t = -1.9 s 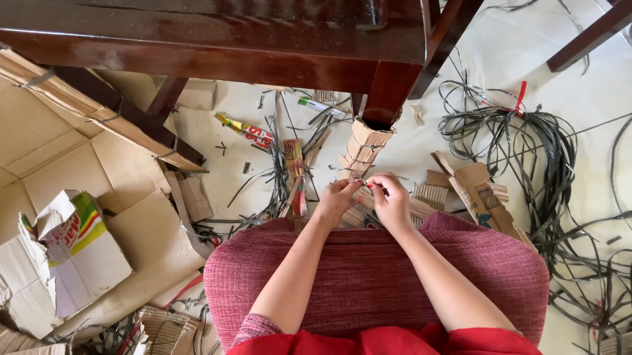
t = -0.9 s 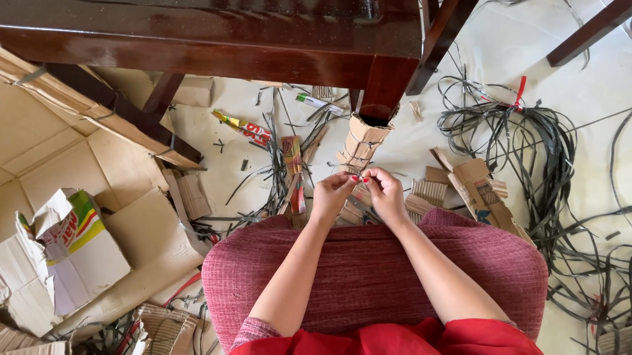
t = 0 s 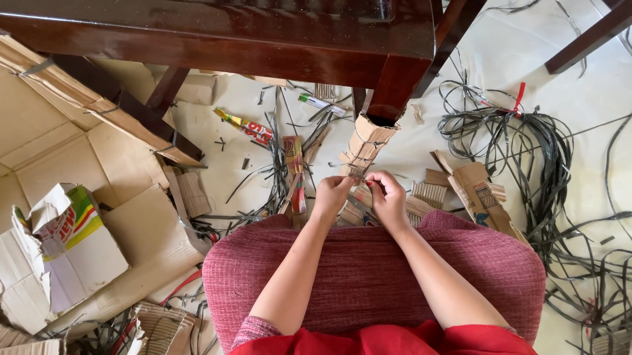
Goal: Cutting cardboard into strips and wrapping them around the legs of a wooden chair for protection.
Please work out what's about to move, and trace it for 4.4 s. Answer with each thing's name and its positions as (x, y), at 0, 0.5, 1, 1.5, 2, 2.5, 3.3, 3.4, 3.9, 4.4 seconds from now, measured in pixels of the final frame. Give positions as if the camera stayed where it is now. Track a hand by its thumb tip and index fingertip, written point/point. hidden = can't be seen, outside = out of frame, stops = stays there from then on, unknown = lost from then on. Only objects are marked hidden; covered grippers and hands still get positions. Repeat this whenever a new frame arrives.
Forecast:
left hand: (349, 181)/(351, 184) (362, 178)/(356, 180) (363, 177)/(359, 179) (355, 181)/(354, 181) (335, 174)/(336, 174) (332, 167)/(332, 167) (357, 173)/(338, 152) (345, 174)/(337, 157) (339, 167)/(332, 163) (347, 169)/(330, 165)
right hand: (367, 178)/(365, 179) (366, 178)/(364, 179) (366, 180)/(364, 181) (366, 181)/(364, 182) (375, 182)/(375, 180) (387, 168)/(383, 169) (377, 190)/(388, 186) (386, 172)/(388, 165) (368, 167)/(370, 167) (369, 172)/(369, 169)

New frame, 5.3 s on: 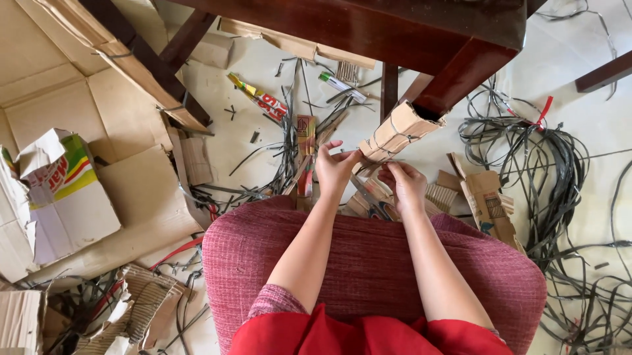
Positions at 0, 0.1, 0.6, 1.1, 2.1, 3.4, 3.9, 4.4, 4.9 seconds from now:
black-handled scissors: (372, 202) (372, 202) (372, 202) (372, 202) (386, 206) (399, 198) (401, 203) (400, 199) (400, 206)
short black plastic tie: (368, 164) (368, 163) (367, 167) (372, 169) (369, 169) (358, 177) (360, 176) (358, 177) (352, 176)
left hand: (355, 156)/(339, 145) (355, 155)/(337, 144) (353, 159)/(340, 152) (370, 163)/(361, 167) (374, 166)/(378, 166) (348, 185)/(359, 186) (354, 183)/(362, 187) (352, 187)/(360, 190) (341, 181)/(353, 187)
right hand: (388, 164)/(389, 164) (387, 163)/(389, 164) (384, 167)/(384, 171) (378, 216)/(381, 214) (394, 218)/(404, 210) (397, 208)/(400, 212) (400, 214)/(406, 220) (408, 202)/(417, 222) (405, 231)/(413, 222)

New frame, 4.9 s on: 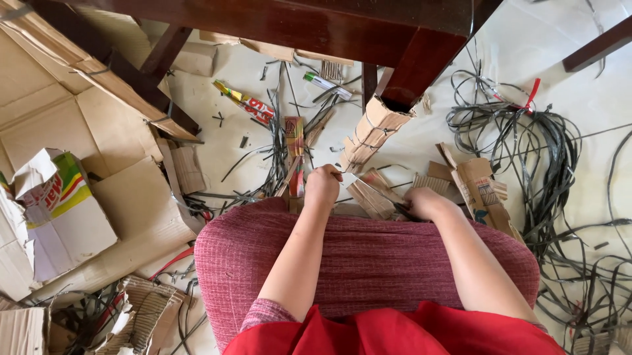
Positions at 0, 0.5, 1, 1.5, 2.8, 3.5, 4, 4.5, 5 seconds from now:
dark wooden chair: (286, 24) (286, 24) (286, 24) (286, 24) outside outside outside outside outside
left hand: (330, 177)/(342, 182) (303, 174)/(296, 154) (230, 154)/(214, 142) (345, 158)/(323, 125) (257, 130)/(212, 125) (257, 140)/(231, 132) (243, 146)/(221, 141) (225, 148)/(199, 138) (204, 135)/(166, 119)
right hand: (399, 222)/(406, 213) (399, 214)/(401, 208) (393, 162)/(409, 144) (370, 150)/(377, 138) (277, 140)/(271, 134) outside outside (416, 29)/(438, 4) (421, 61)/(448, 40)

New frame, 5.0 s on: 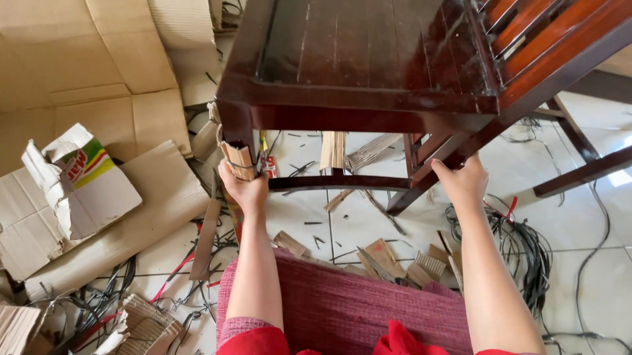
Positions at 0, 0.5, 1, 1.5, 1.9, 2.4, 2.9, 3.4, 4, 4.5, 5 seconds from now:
dark wooden chair: (370, 79) (361, 93) (342, 97) stops
torn corrugated cardboard piece: (141, 327) (141, 327) (141, 327) (141, 327) (141, 327) (141, 327) (141, 327) outside (272, 222) (398, 226) (413, 217)
left hand: (258, 177)/(237, 159) (249, 165)/(222, 143) (262, 204)/(218, 187) (217, 244)/(206, 226) (119, 297)/(109, 283) (77, 300)/(26, 318) outside/(37, 349) (171, 340)/(173, 339) (297, 203)/(305, 200) (365, 198)/(374, 200) (383, 214)/(381, 193)
right hand: (436, 162)/(455, 154) (426, 160)/(455, 143) (349, 262)/(354, 241) (339, 256)/(332, 250) (334, 257)/(332, 255) unknown

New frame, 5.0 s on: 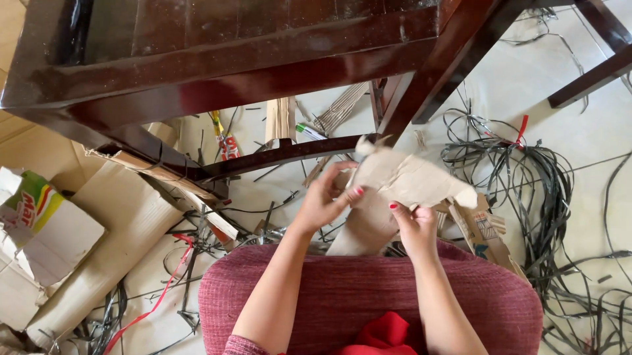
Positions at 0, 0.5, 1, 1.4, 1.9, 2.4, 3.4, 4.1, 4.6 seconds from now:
black-handled scissors: hidden hidden hidden (381, 238) (378, 215) (414, 203) (563, 162) (399, 199) (424, 203)
torn corrugated cardboard piece: (397, 192) (416, 192) (306, 167) (310, 156) (328, 170) (303, 162) (316, 153) (328, 163) (309, 154)
left hand: (364, 191)/(359, 165) (336, 211)/(302, 175) (295, 221)/(298, 215) (291, 211)/(290, 195) (304, 208)/(307, 209) (289, 206)/(284, 195) (297, 197)/(295, 187) (300, 205)/(302, 192) (288, 200)/(287, 191)
right hand: (392, 209)/(399, 206) (410, 198)/(427, 197) (359, 222)/(362, 197) (366, 257)/(364, 243) (371, 220)/(379, 217) (406, 210)/(412, 216) (528, 144)/(522, 140) (383, 197)/(390, 212) (399, 202)/(413, 196)

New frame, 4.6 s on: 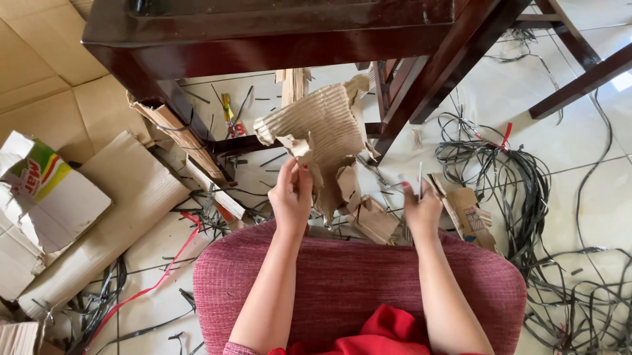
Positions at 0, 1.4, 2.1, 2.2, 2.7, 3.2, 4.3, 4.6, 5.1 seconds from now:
black-handled scissors: (421, 187) (356, 255) (428, 260) (440, 253) (395, 199) (418, 181) (380, 227) (377, 225) (381, 221)
torn corrugated cardboard piece: (321, 133) (301, 137) (287, 136) (290, 137) (318, 149) (303, 139) (312, 176) stops
left hand: (301, 171)/(301, 163) (304, 158)/(298, 150) (295, 162)/(286, 150) (299, 162)/(293, 155) (308, 168)/(301, 160) (339, 184)/(336, 172) (355, 200)/(345, 198) (358, 196)/(345, 191) (357, 203)/(344, 196)
right hand: (398, 186)/(411, 182) (354, 265)/(358, 236) (443, 291)/(435, 271) (429, 278)/(436, 267) (379, 196)/(395, 192) (396, 180)/(421, 178) (379, 220)/(362, 234) (373, 224)/(362, 240) (378, 217)/(367, 235)

